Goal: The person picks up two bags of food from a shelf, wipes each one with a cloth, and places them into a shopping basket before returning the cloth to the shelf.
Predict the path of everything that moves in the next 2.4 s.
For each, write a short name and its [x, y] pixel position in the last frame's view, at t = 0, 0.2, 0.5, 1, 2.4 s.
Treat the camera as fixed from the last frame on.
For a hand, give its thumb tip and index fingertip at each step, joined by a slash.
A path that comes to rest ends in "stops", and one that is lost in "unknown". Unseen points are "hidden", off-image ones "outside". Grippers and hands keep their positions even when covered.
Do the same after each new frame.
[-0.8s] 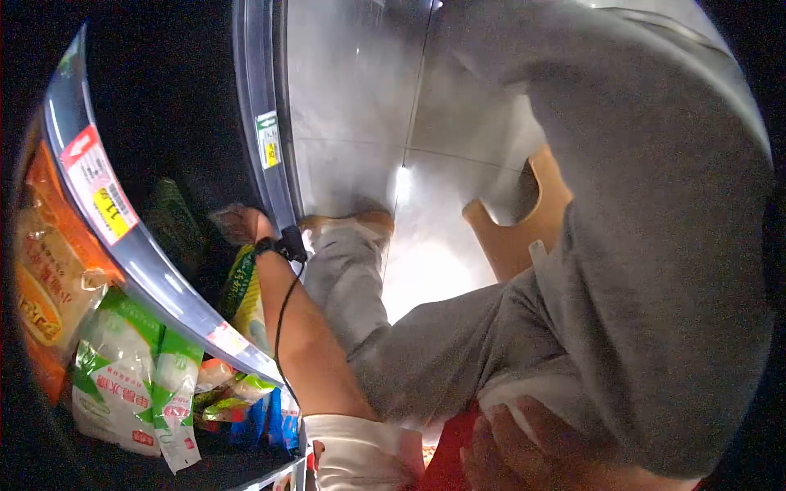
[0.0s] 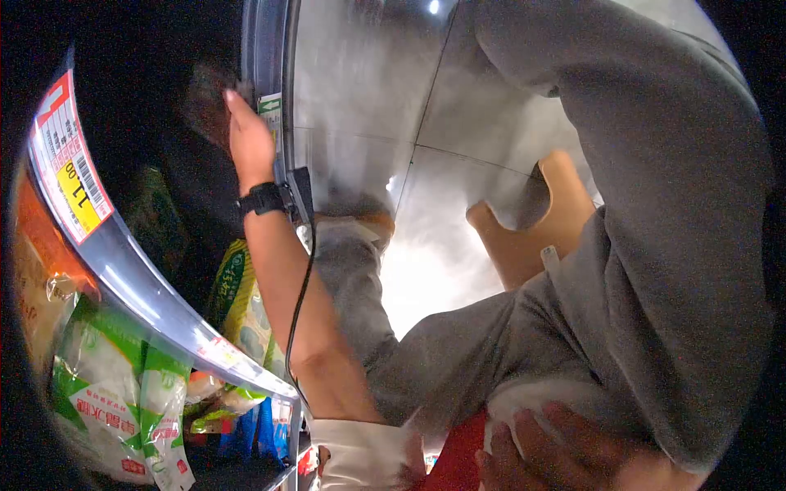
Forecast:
dark brownish-gray cloth: [211, 103] [222, 205] [225, 208] outside hidden
left hand: [232, 94]/[235, 97] [238, 177]/[226, 178] [230, 177]/[225, 183] outside [181, 43]/[170, 39]
right hand: outside/[517, 472] outside/[528, 481] outside/[557, 481] [614, 487]/[590, 440] [567, 373]/[541, 321]

